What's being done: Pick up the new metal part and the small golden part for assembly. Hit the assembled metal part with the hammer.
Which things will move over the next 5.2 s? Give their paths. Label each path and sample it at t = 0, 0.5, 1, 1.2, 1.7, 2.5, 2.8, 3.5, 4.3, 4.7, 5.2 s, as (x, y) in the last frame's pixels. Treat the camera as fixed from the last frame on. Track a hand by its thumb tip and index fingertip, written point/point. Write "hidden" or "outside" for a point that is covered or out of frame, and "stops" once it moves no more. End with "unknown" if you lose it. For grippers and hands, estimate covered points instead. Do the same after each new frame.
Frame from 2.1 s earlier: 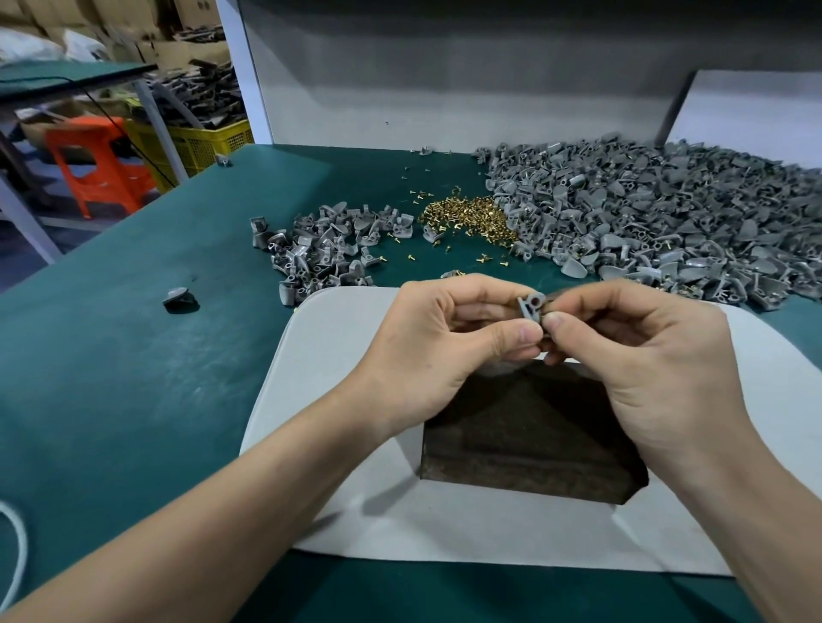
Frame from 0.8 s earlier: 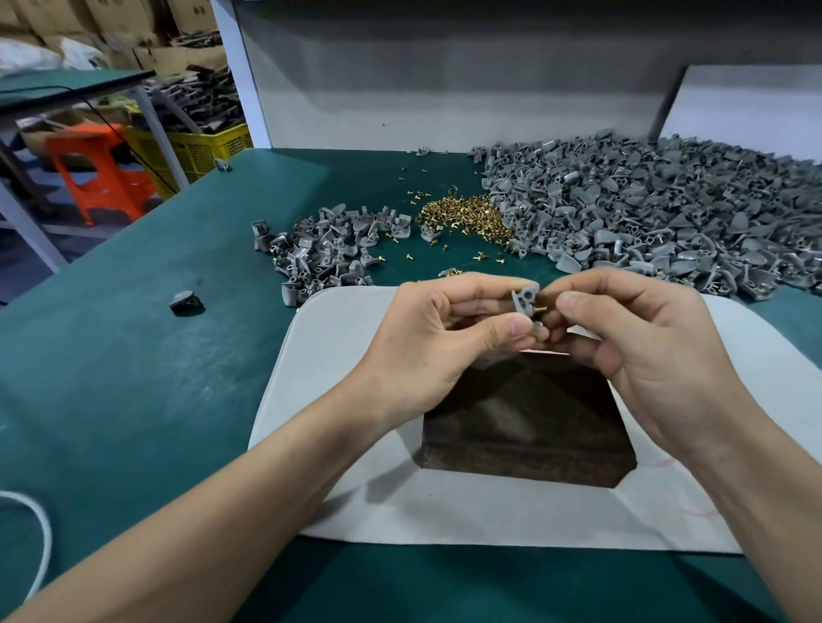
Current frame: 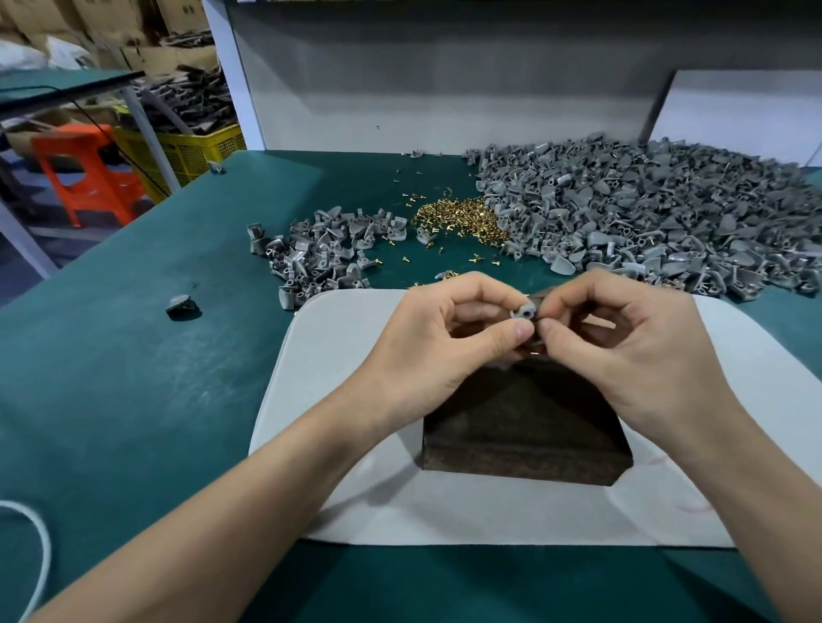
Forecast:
small gray metal part: (527, 312) (510, 348) (500, 359) (500, 358) (498, 359) (507, 372) (511, 371) (513, 372) (516, 371) stops
hammer with wooden handle: hidden (557, 293) (557, 293) (557, 293) (557, 293) (627, 304) (767, 509) (734, 543) (753, 584) (766, 576) (768, 509)
left hand: (525, 332)/(528, 314) (513, 358)/(509, 355) (503, 365)/(503, 360) (500, 365)/(502, 362) (500, 366)/(502, 361) (494, 369)/(500, 367) (493, 364)/(490, 363) (496, 368)/(489, 368) (500, 370)/(495, 372) (501, 371)/(495, 376) (507, 372)/(498, 357)
right hand: (534, 327)/(537, 325) (514, 356)/(519, 357) (509, 361)/(515, 365) (511, 358)/(516, 364) (514, 365)/(516, 367) (631, 317)/(661, 342) (596, 314)/(638, 388) (567, 325)/(602, 341) (564, 343)/(587, 344) (570, 340)/(606, 348) (599, 293)/(647, 331)

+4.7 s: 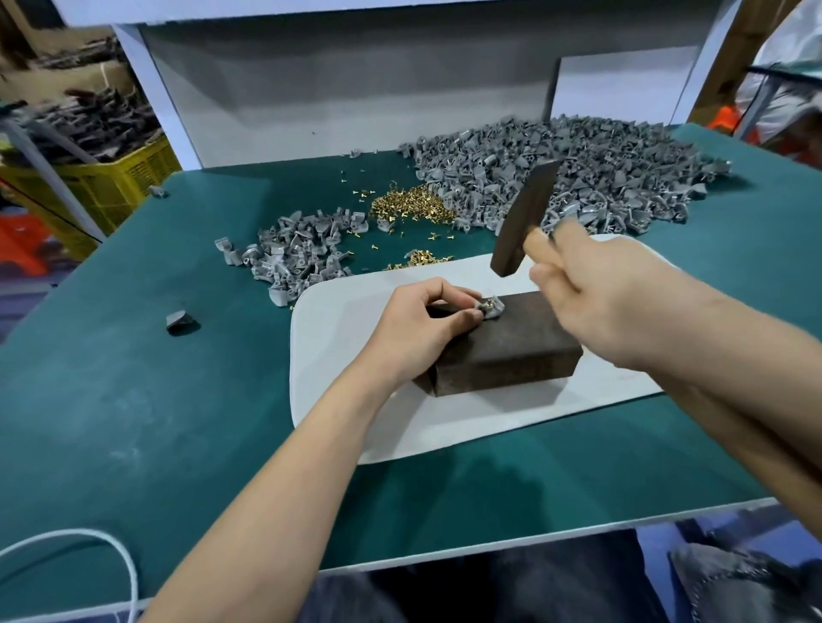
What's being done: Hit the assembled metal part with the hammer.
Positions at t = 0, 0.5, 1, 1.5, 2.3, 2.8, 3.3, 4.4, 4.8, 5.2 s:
small gray metal part: (491, 308) (492, 308) (473, 297) (482, 309) (473, 306) (468, 310) (466, 312) (474, 310) stops
small golden rivet: (489, 304) (490, 306) hidden hidden hidden hidden hidden (471, 306) stops
hammer with wooden handle: (661, 378) (657, 342) (650, 341) (606, 349) (622, 345) (613, 345) (609, 335) (651, 341) (629, 358) (624, 363)
left hand: (478, 314)/(476, 315) (483, 313)/(475, 302) (462, 293)/(472, 288) (485, 306)/(485, 304) (480, 311)/(485, 302) (474, 317)/(480, 305) (464, 316)/(473, 308) (462, 313)/(462, 302) (458, 315)/(462, 312) (457, 314)/(463, 312)
right hand: (525, 272)/(550, 271) (538, 236)/(573, 253) (532, 252)/(558, 268) (488, 302)/(512, 296) (484, 307)/(494, 276) (474, 306)/(478, 287) (469, 300)/(471, 293) (510, 253)/(522, 290) (482, 258)/(508, 299) (481, 268)/(506, 310)

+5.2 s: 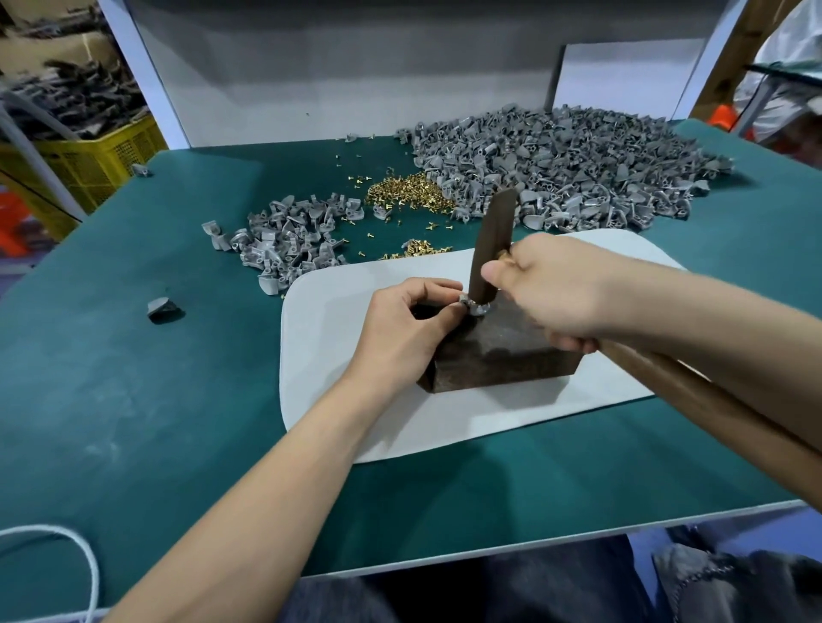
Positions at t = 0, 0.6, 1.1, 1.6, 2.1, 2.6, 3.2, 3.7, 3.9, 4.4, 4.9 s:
hammer with wooden handle: (636, 362) (643, 349) (665, 346) (640, 376) (640, 376) (640, 376) (640, 376) (640, 376) (640, 376) (675, 329) (644, 337)
left hand: (457, 306)/(463, 305) (460, 307)/(464, 306) (464, 297)/(466, 305) (458, 297)/(462, 297) (461, 304)/(464, 296) (462, 307)/(469, 305) (463, 297)/(474, 298) (470, 303)/(479, 297) (470, 307)/(472, 303) (466, 304)/(471, 297) (462, 307)/(463, 302)
right hand: (485, 258)/(510, 303) (488, 253)/(513, 287) (565, 251)/(576, 278) (470, 285)/(471, 292) (464, 293)/(478, 293) (471, 293)/(479, 291) (482, 295)/(477, 301) (478, 300)/(477, 303) (553, 242)/(570, 245) (600, 294)/(614, 284) (525, 275)/(549, 291)

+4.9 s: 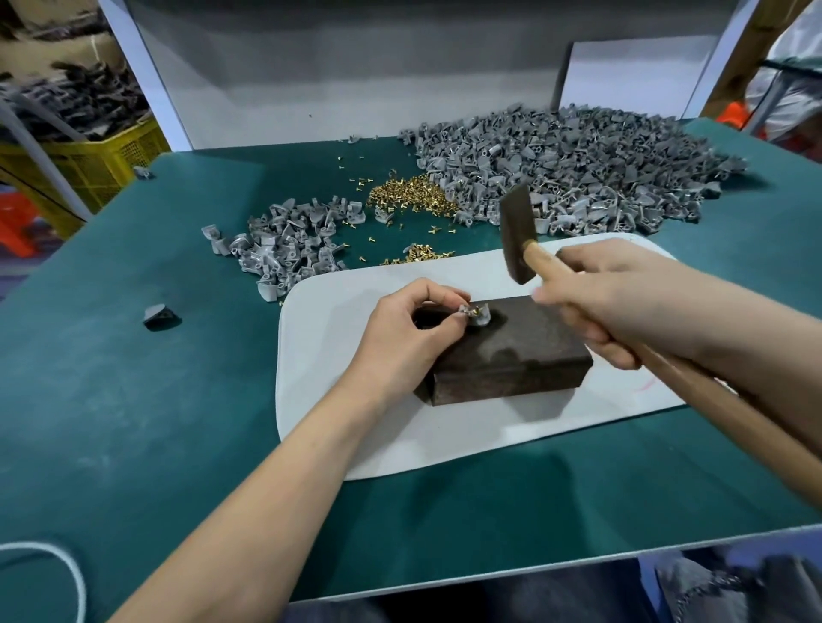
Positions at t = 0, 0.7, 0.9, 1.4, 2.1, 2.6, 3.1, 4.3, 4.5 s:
small gray metal part: (477, 315) (479, 314) (478, 316) (479, 314) (480, 312) (481, 311) (480, 307) (446, 300) (459, 304)
hammer with wooden handle: (655, 361) (638, 389) (627, 405) (630, 399) (647, 390) (638, 383) (660, 331) (622, 346) (639, 335)
left hand: (463, 317)/(464, 311) (466, 317)/(466, 313) (465, 320)/(467, 315) (465, 319)/(466, 318) (464, 316)/(463, 317) (465, 316)/(464, 317) (466, 314)/(469, 317) (448, 296)/(448, 291) (455, 299)/(458, 290)
right hand: (529, 286)/(554, 303) (505, 244)/(531, 303) (496, 264)/(529, 317) (496, 257)/(529, 303) (500, 237)/(538, 293) (505, 237)/(542, 285) (558, 206)/(564, 250) (530, 264)/(542, 293) (541, 255)/(544, 285)

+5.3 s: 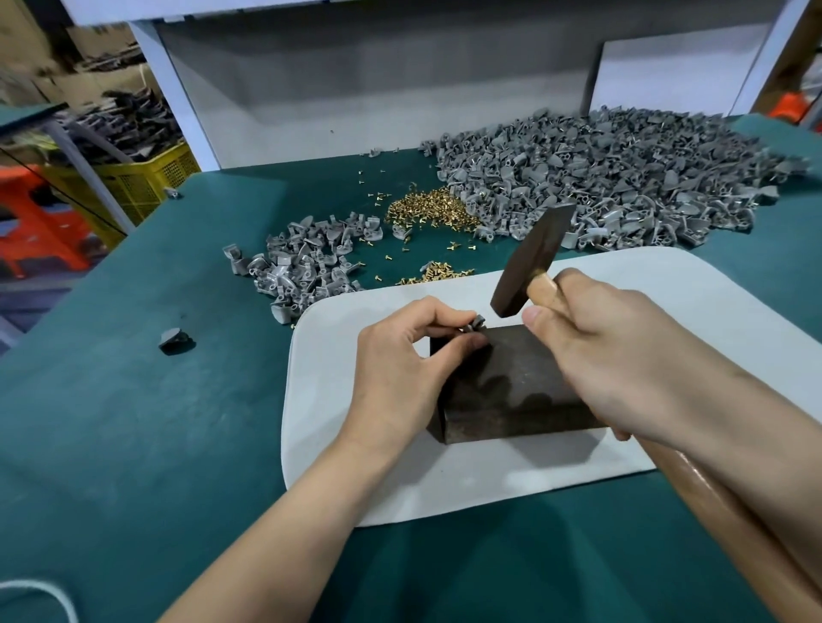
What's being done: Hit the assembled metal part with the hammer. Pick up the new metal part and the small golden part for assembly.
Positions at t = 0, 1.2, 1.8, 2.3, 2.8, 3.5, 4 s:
small gray metal part: (474, 325) (473, 325) (489, 335) (490, 335) (486, 337) (491, 336) (487, 329)
hammer with wooden handle: (661, 450) (671, 443) (689, 417) (683, 412) (669, 433) (664, 432) (701, 349)
right hand: (518, 297)/(558, 327) (537, 291)/(572, 324) (519, 269)/(552, 312) (514, 279)/(541, 320) (507, 281)/(541, 329) (508, 276)/(541, 326) (585, 226)/(588, 261)

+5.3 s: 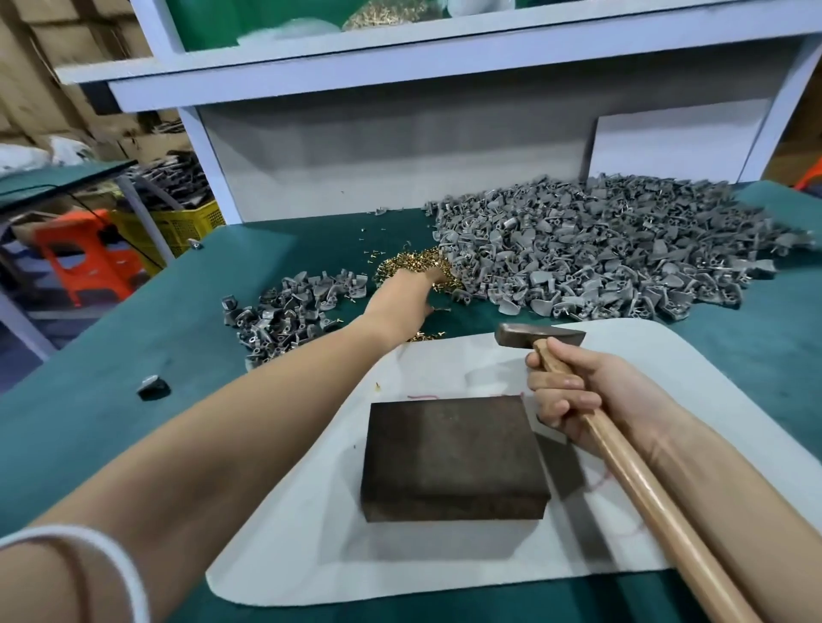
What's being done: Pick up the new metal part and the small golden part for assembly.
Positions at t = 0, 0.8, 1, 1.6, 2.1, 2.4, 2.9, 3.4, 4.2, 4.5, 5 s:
hammer with wooden handle: (623, 460) (592, 464) (599, 465) (589, 548) stops
small gray metal part: hidden hidden hidden (419, 327) (450, 396) (450, 417) (443, 424) (443, 424) (443, 424) (437, 412) (441, 393)
left hand: (419, 305)/(438, 286) (304, 309)/(320, 317) (303, 310)/(316, 320) (410, 310)/(417, 313) (441, 368)/(426, 375) (455, 372)/(437, 388) (462, 374)/(458, 348) (460, 374)/(464, 312) (435, 401)/(449, 367) (456, 411)/(452, 395) (446, 381)/(460, 371)
right hand: (538, 338)/(534, 358) (536, 343)/(528, 353) (561, 342)/(556, 362) (484, 352)/(494, 326) (460, 408)/(455, 405) (462, 419)/(451, 423) (436, 417)/(443, 395) (451, 403)/(445, 386) (471, 386)/(470, 376) (461, 405)/(463, 408) (471, 375)/(474, 383)

